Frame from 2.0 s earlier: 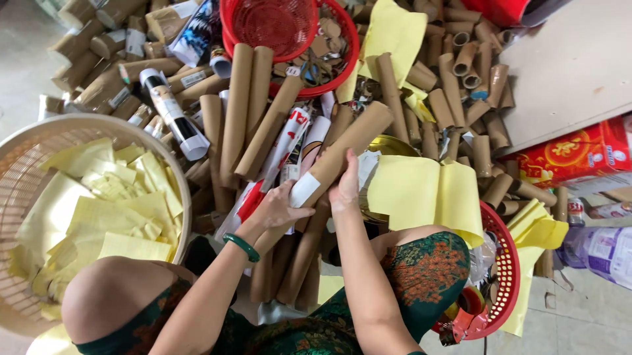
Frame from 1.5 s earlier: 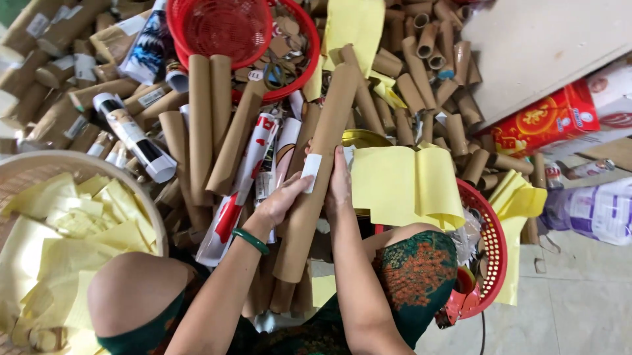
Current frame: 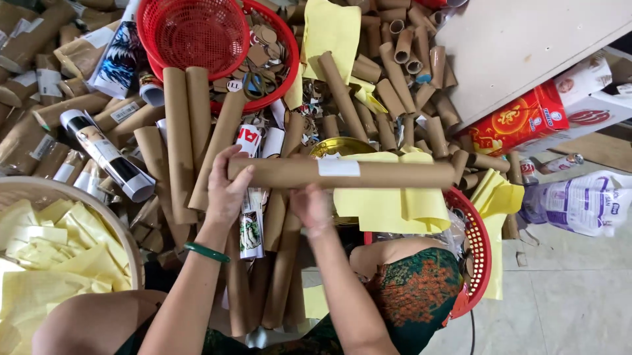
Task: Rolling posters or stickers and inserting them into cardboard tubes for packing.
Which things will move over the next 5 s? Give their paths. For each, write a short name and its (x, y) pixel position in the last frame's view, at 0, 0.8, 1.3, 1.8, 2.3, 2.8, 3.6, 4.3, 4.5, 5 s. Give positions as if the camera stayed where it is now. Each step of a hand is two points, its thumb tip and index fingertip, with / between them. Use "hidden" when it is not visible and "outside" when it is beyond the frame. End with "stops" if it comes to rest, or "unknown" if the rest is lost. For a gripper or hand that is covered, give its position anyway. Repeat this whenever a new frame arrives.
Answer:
cardboard tube with white label: (341, 174) (408, 205) (384, 143) (270, 126) (268, 103) (248, 49) (246, 74) stops
red and white rolled poster: (245, 148) (245, 148) (245, 148) (245, 148) (245, 148) (202, 170) (223, 192) (237, 176) (238, 179) (209, 168)
plain cardboard tube: hidden hidden hidden hidden (256, 181) (256, 181) (256, 181) (287, 208) (274, 182) (294, 177)
left hand: (252, 168)/(239, 146) (245, 166)/(249, 161) (265, 178)/(255, 159) (259, 185)/(273, 198) (254, 195)/(258, 197) (231, 193)/(234, 188) (234, 228)/(215, 218) (250, 214)/(243, 203) (251, 216)/(248, 205) (233, 202)/(225, 190)
right hand: (315, 183)/(306, 159) (395, 172)/(381, 159) (321, 169)/(332, 163) (268, 187)/(270, 179) (283, 158)/(297, 143) (281, 95)/(293, 82) (268, 202)/(264, 201) (288, 207)/(299, 202) (278, 195)/(282, 186) (295, 180)/(305, 170)

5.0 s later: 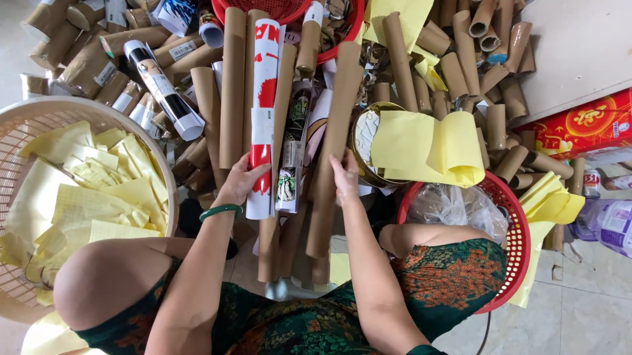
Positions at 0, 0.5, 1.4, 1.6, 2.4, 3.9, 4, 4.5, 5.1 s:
red and white rolled poster: (263, 120) (319, 149) (324, 153) (330, 152) (334, 150) (332, 143) (332, 142) (326, 135) (337, 142)
plain cardboard tube: (334, 150) (347, 129) stops
long cardboard tube: (268, 237) (268, 237) (271, 202) (272, 203) (269, 184) (271, 147) stops
plain cardboard tube: (252, 77) (252, 77) (252, 77) (252, 77) (252, 77) (263, 70) (266, 68) (297, 96) (322, 134)
left hand: (268, 165)/(261, 151) (264, 167)/(258, 167) (263, 182)/(264, 173) (271, 189)/(263, 174) (272, 185)/(266, 167) (263, 139)/(243, 118) (263, 138)/(247, 125) (282, 149)/(278, 138) (304, 175)/(304, 167)
right hand: (332, 154)/(343, 145) (314, 163)/(329, 153) (318, 168)/(324, 158) (321, 168)/(333, 155) (327, 167)/(332, 155) (328, 159)/(334, 146) (327, 160)/(332, 148) (320, 155)/(322, 144) (330, 158)/(332, 146)

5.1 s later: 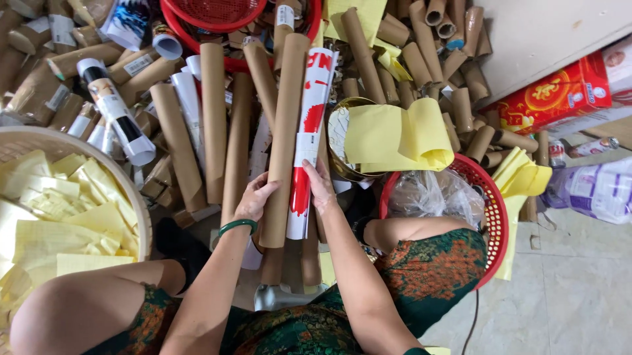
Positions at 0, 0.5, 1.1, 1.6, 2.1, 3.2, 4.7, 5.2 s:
red and white rolled poster: (308, 144) (311, 144) (321, 139) (281, 140) (233, 118) (191, 132) stops
rolled cartoon poster: (259, 158) (259, 158) (259, 158) (259, 158) (259, 158) (272, 149) (244, 134) (255, 133)
plain cardboard tube: (283, 140) (288, 141) (269, 128) (240, 129) (240, 129) (246, 120) (243, 93) (243, 93)
left hand: (279, 182)/(278, 173) (281, 182)/(283, 174) (269, 175)/(264, 164) (284, 177)/(268, 157) (246, 166)/(223, 140) (269, 191)/(238, 165) (274, 178)/(251, 149) (281, 187)/(260, 158)
right hand: (303, 161)/(303, 148) (308, 160)/(306, 149) (319, 154)/(320, 144) (298, 162)/(296, 151) (294, 170)/(295, 164) (273, 183)/(269, 183) (302, 187)/(310, 177) (298, 199)/(301, 182)

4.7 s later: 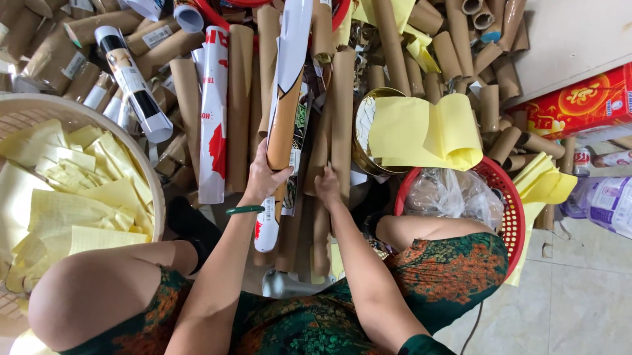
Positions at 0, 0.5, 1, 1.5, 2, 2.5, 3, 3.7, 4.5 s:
rolled cartoon poster: (281, 133) (292, 140) (286, 142) (271, 138) (284, 148) (282, 139) (280, 146) (261, 122) (271, 148)
long wide cardboard tube: hidden hidden (304, 225) (314, 214) (333, 159) (318, 145) (308, 148) (285, 131) (294, 137)
left hand: (291, 168)/(271, 137) (297, 178)/(279, 146) (294, 179)/(278, 148) (289, 167)/(273, 139) (295, 172)/(282, 143) (288, 162)/(281, 137) (289, 169)/(280, 143) (269, 163)/(250, 133) (278, 170)/(260, 155)
right hand: (317, 178)/(326, 168) (311, 189)/(316, 172) (306, 191)/(319, 182) (314, 184)/(318, 173) (330, 168)/(338, 155) (322, 153)/(318, 136) (311, 154)/(308, 140) (285, 161)/(296, 140) (296, 157)/(307, 144)

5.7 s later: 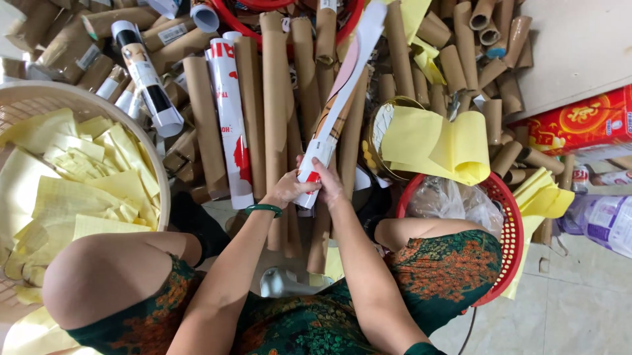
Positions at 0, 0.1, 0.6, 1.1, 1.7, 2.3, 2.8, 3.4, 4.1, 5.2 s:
rolled cartoon poster: (338, 106) (333, 113) (331, 121) (342, 124) stops
white barcode label: (316, 158) (318, 153) (317, 159) (317, 150) (288, 148) (289, 147) (292, 151) (327, 150) (320, 142) (282, 153)
left hand: (319, 185)/(310, 173) (320, 184)/(315, 174) (319, 192)/(308, 180) (327, 192)/(308, 166) (293, 143)/(297, 140) (294, 144)/(297, 141) (294, 144)/(296, 142) (311, 156)/(310, 152) (301, 150)/(303, 152) (312, 170)/(302, 158)
right hand: (315, 159)/(308, 152) (315, 162)/(306, 159) (325, 161)/(330, 165) (321, 154)/(323, 150) (319, 154)/(318, 156) (319, 156)/(317, 158) (318, 155)/(318, 158) (317, 154)/(320, 153) (311, 155)/(313, 153) (313, 140)/(299, 137)

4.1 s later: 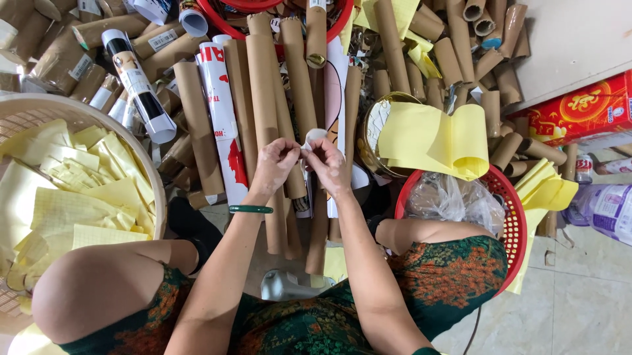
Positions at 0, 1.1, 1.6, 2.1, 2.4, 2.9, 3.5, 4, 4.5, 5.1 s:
rolled cartoon poster: (334, 120) (334, 120) (334, 120) (334, 120) (334, 120) (334, 120) (333, 132) (328, 102) (302, 72) (317, 118)
long wide cardboard tube: (267, 140) (267, 140) (267, 140) (273, 146) (283, 121) (284, 142) (267, 156) stops
white barcode label: (314, 139) (277, 152) (281, 149) (280, 146) (290, 139) (280, 157) hidden hidden hidden hidden
left hand: (295, 148)/(297, 149) (307, 168)/(297, 156) (296, 175)/(269, 150) (281, 171)/(259, 150) (288, 170)/(279, 142) (286, 154)/(280, 143) (281, 159)/(259, 131) (337, 117)/(306, 87) (315, 112)/(296, 84) (323, 145)/(300, 114)
right hand: (306, 152)/(307, 151) (308, 137)/(293, 135) (310, 141)/(297, 139) (295, 145)/(296, 136) (290, 144)/(293, 127) (301, 151)/(301, 135) (320, 178)/(343, 162) (300, 171)/(330, 155) (338, 85)/(341, 71) (382, 9)/(383, 24)

